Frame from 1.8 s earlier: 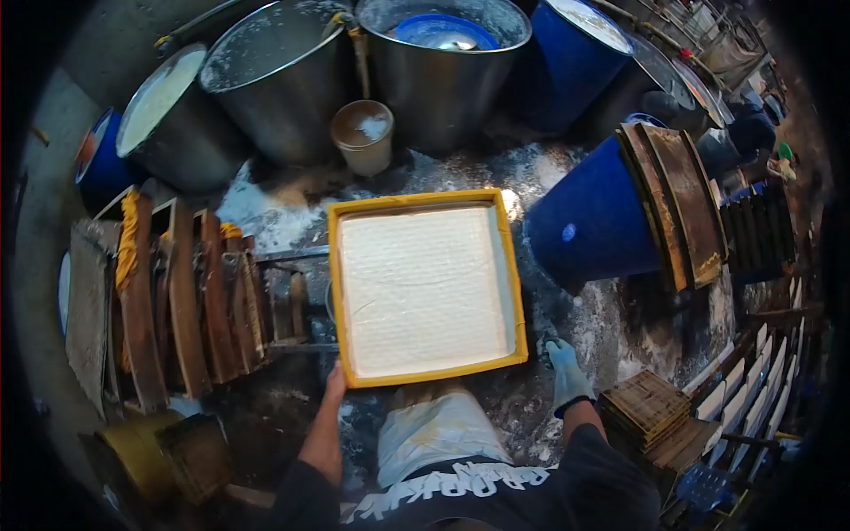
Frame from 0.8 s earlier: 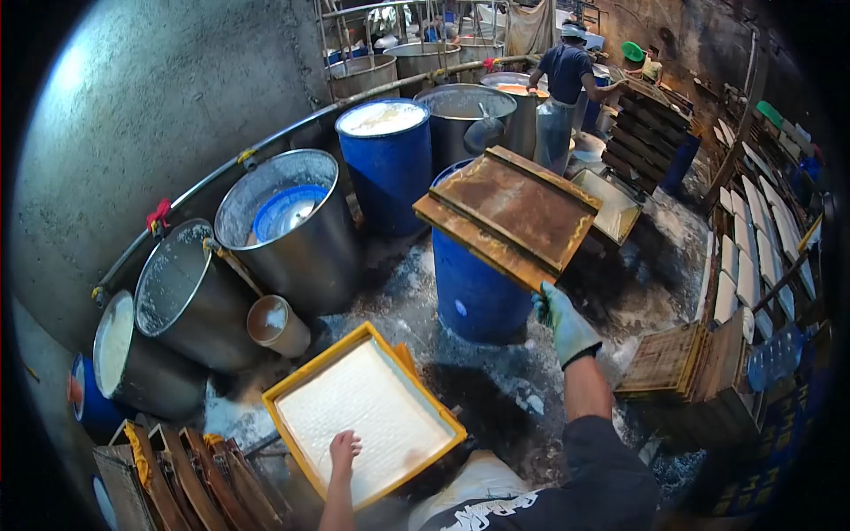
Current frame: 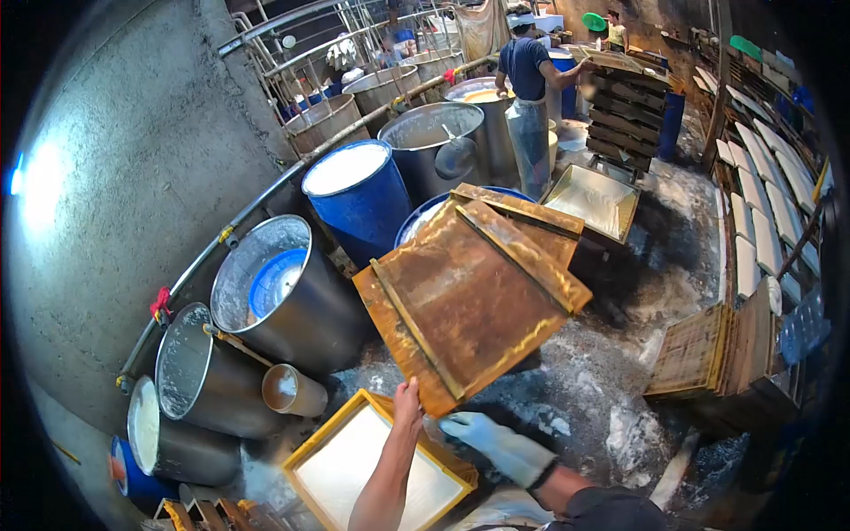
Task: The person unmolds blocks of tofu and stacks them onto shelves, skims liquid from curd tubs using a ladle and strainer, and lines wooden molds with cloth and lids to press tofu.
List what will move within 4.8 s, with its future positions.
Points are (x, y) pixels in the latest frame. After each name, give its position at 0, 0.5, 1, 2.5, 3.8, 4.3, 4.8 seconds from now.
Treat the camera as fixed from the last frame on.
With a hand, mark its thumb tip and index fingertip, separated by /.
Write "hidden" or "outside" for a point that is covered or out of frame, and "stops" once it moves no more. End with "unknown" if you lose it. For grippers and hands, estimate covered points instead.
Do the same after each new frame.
brown wooden board with two battens: (470, 303) (456, 312) (406, 469) (374, 483) (385, 484) stops
yellow lining cloth: (379, 467) (379, 467) (379, 467) (379, 467) (379, 467) (431, 455) (371, 447)
left hand: (414, 377)/(421, 379) (380, 378)/(389, 386) outside (332, 493)/(311, 491) (349, 433)/(336, 425) (409, 405)/(402, 404) (297, 435)/(301, 438)
right hand: (447, 422)/(445, 420) (553, 302)/(552, 312) (494, 475)/(500, 475) (375, 461)/(366, 440) (456, 450)/(454, 437) (472, 458)/(468, 456) (433, 510)/(430, 508)

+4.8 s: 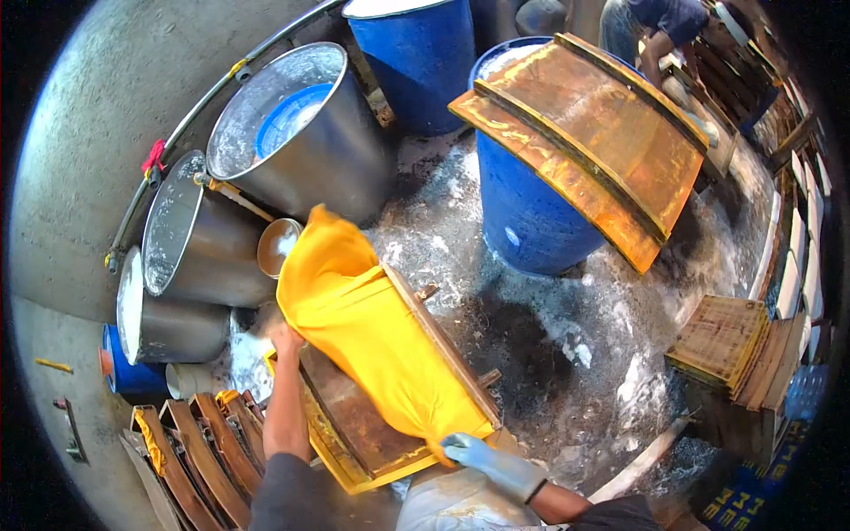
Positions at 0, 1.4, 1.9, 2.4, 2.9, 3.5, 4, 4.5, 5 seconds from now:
brown wooden board with two battens: (359, 412) (242, 454) hidden hidden hidden hidden hidden hidden hidden
slatted wooden tofu mold: (402, 365) (258, 443) (396, 367) (393, 388) stops
yellow lining cloth: (379, 339) (288, 412) (476, 316) (485, 353) (488, 367) (495, 346) (471, 300) (367, 299) (381, 289)
left hand: (287, 319)/(293, 323) (214, 485)/(210, 486) (391, 497)/(405, 497) (390, 472)/(408, 464) (343, 486)/(349, 491) (325, 499)/(331, 498) (313, 435)/(316, 433) (298, 297)/(291, 292) (298, 392)/(311, 396)
right hand: (450, 450)/(445, 443) (325, 431)/(335, 414) (484, 443)/(492, 425) (498, 454)/(503, 443) (484, 474)/(477, 478) (524, 457)/(532, 450) (520, 362)/(529, 362) (439, 274)/(447, 271) (492, 377)/(498, 369)

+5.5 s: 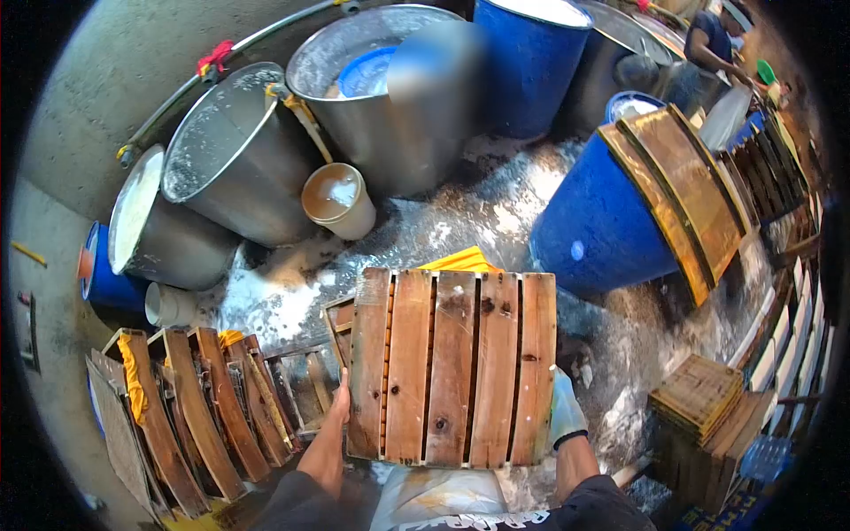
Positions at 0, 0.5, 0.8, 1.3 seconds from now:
slatted wooden tofu mold: (452, 368) (414, 370) (215, 448) hidden
left hand: (344, 368)/(355, 376) (273, 385)/(308, 381) (150, 453)/(177, 431) unknown
right hand: (552, 365)/(543, 366) (539, 403)/(531, 387) outside unknown

